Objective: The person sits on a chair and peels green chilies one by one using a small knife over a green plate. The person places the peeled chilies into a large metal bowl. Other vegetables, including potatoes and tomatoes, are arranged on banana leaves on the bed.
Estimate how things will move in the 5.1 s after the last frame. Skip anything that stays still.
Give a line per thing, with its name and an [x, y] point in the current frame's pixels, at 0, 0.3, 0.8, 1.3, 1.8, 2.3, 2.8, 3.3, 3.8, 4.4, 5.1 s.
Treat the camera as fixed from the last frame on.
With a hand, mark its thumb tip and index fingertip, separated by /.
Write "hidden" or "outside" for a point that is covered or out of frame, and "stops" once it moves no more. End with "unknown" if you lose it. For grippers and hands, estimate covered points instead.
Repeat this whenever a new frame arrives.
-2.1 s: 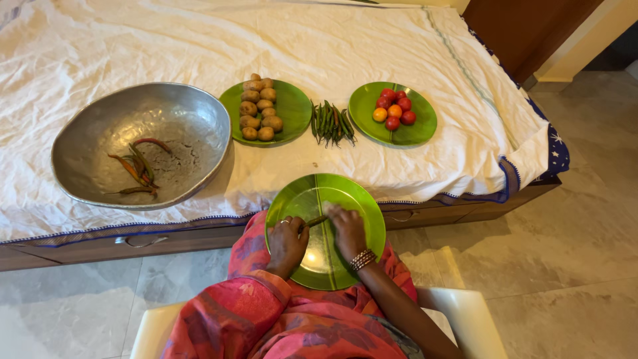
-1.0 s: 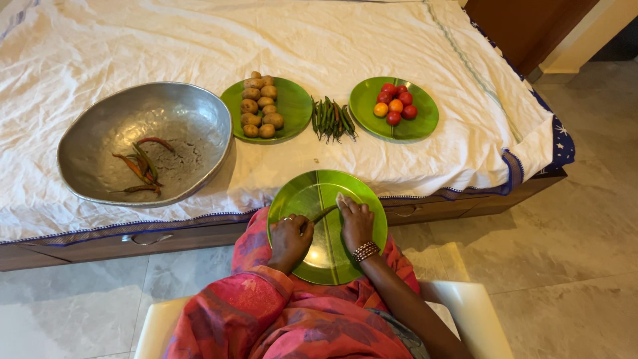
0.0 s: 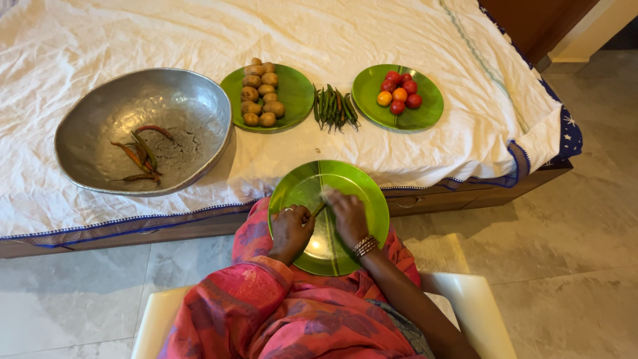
small white cloth: [327, 192] [328, 194] [316, 198] [337, 187] [324, 193] [324, 195] [344, 185] [329, 192] [338, 196] [311, 212] [306, 208]
right hand: [342, 205]/[327, 193] [345, 209]/[327, 193] [334, 211]/[318, 201] [351, 203]/[339, 187] [338, 205]/[323, 191] [334, 211]/[321, 196] [350, 201]/[346, 186] [341, 208]/[333, 192] [348, 211]/[340, 197] [321, 223]/[313, 209] [318, 229]/[310, 212]

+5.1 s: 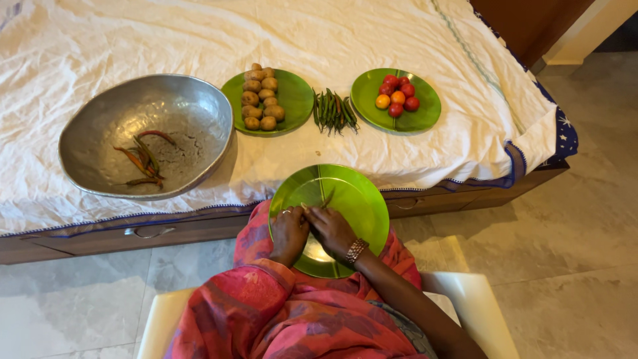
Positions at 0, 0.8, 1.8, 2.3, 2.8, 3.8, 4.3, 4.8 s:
green chili: [323, 205] [321, 207] [288, 149] [302, 108] [311, 105] stops
small white cloth: [305, 208] [334, 192] [318, 183] hidden hidden hidden [299, 186] [301, 188]
left hand: [308, 219]/[305, 214] [311, 214]/[307, 215] [282, 176]/[281, 176] [305, 132]/[306, 132] [312, 120]/[309, 125] [322, 134]/[310, 120] [269, 122]/[273, 115] [72, 118]/[76, 116]
right hand: [317, 228]/[309, 212] [347, 209]/[337, 194] [333, 195]/[323, 182] [311, 197]/[304, 191] [302, 195]/[298, 184] [304, 197]/[300, 190] [311, 199]/[300, 187] [318, 199]/[301, 185]

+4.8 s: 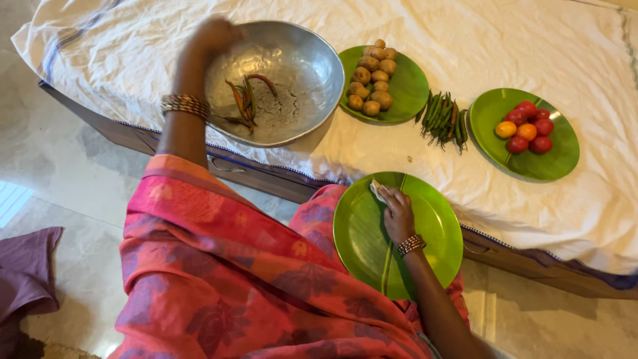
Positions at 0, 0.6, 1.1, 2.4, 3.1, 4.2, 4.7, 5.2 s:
olive-green chili: [250, 96] [240, 89] [312, 43] [412, 224] [408, 226] [401, 228] [410, 228] [409, 231]
small white cloth: [379, 190] [375, 190] [392, 198] [387, 213] [400, 213] [416, 216] [404, 217] [431, 219]
left hand: [207, 47]/[211, 45] [255, 100]/[246, 101] [296, 72]/[299, 69] [383, 224]/[381, 220] [385, 225]/[382, 221] [386, 225]/[382, 223] [387, 228]/[383, 224] [388, 231]/[384, 228]
right hand: [390, 208]/[380, 188] [388, 211]/[378, 190] [397, 212]/[397, 196] [386, 235]/[387, 219] [402, 232]/[402, 212] [421, 241]/[418, 215] [404, 243]/[404, 216] [430, 239]/[433, 219]

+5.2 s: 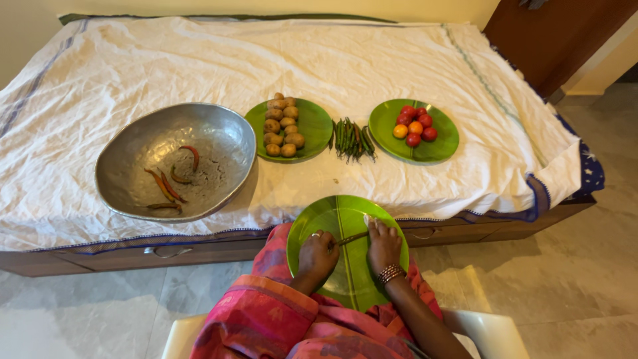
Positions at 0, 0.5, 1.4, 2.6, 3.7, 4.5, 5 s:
olive-green chili: [353, 237] [359, 236] [346, 241] [337, 239] [339, 233] [346, 232] [341, 235]
small white cloth: [368, 220] [335, 233] [355, 224] [341, 225] [350, 212] [337, 227] [348, 219]
right hand: [375, 238]/[370, 220] [349, 249]/[337, 230] [357, 237]/[355, 226] [357, 239]/[341, 222] [367, 230]/[353, 214] [351, 241]/[339, 229] [355, 234]/[346, 219]

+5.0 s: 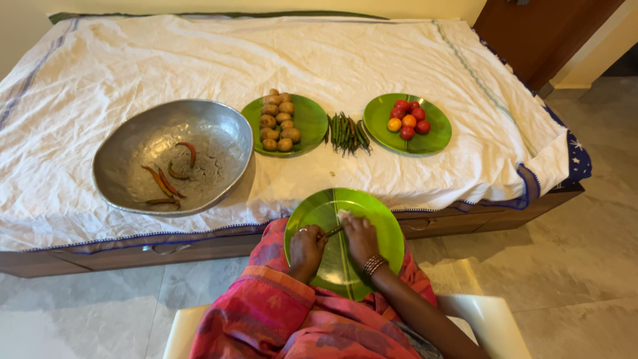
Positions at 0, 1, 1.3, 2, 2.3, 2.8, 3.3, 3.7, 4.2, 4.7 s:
small white cloth: [343, 214] [328, 221] [327, 219] [325, 221] [335, 215] [327, 223] [333, 218] [350, 208] [350, 213] [328, 225]
right hand: [350, 229]/[341, 214] [341, 239]/[329, 221] [344, 229]/[330, 218] [334, 239]/[325, 224] [349, 226]/[339, 215] [340, 242]/[329, 224] [349, 228]/[336, 217] [357, 222]/[351, 209] [357, 228]/[352, 214] [340, 238]/[330, 226]

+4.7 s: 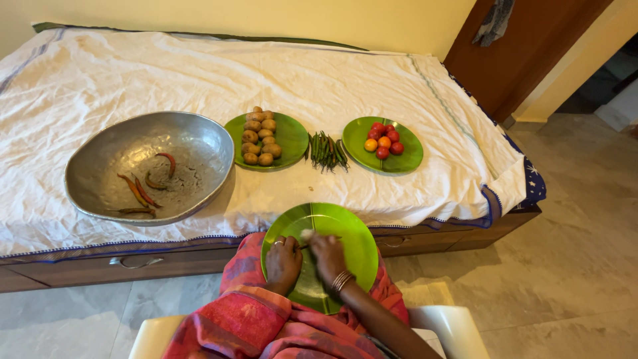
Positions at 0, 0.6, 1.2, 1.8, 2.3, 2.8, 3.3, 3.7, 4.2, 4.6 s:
olive-green chili: [313, 242] [317, 243] [317, 245] [313, 226] [308, 234] [306, 240] [310, 238] [309, 243] [316, 239] [317, 239]
small white cloth: [307, 235] [328, 228] [331, 231] [294, 230] [322, 218] [306, 228] [321, 220] [312, 230] [330, 223] [310, 232]
right hand: [318, 249]/[309, 237] [340, 247]/[330, 232] [341, 245]/[334, 230] [310, 253]/[297, 236] [335, 232]/[327, 219] [322, 237]/[307, 226] [331, 231]/[318, 219] [328, 244]/[313, 231] [339, 235]/[331, 223] [323, 251]/[311, 235]

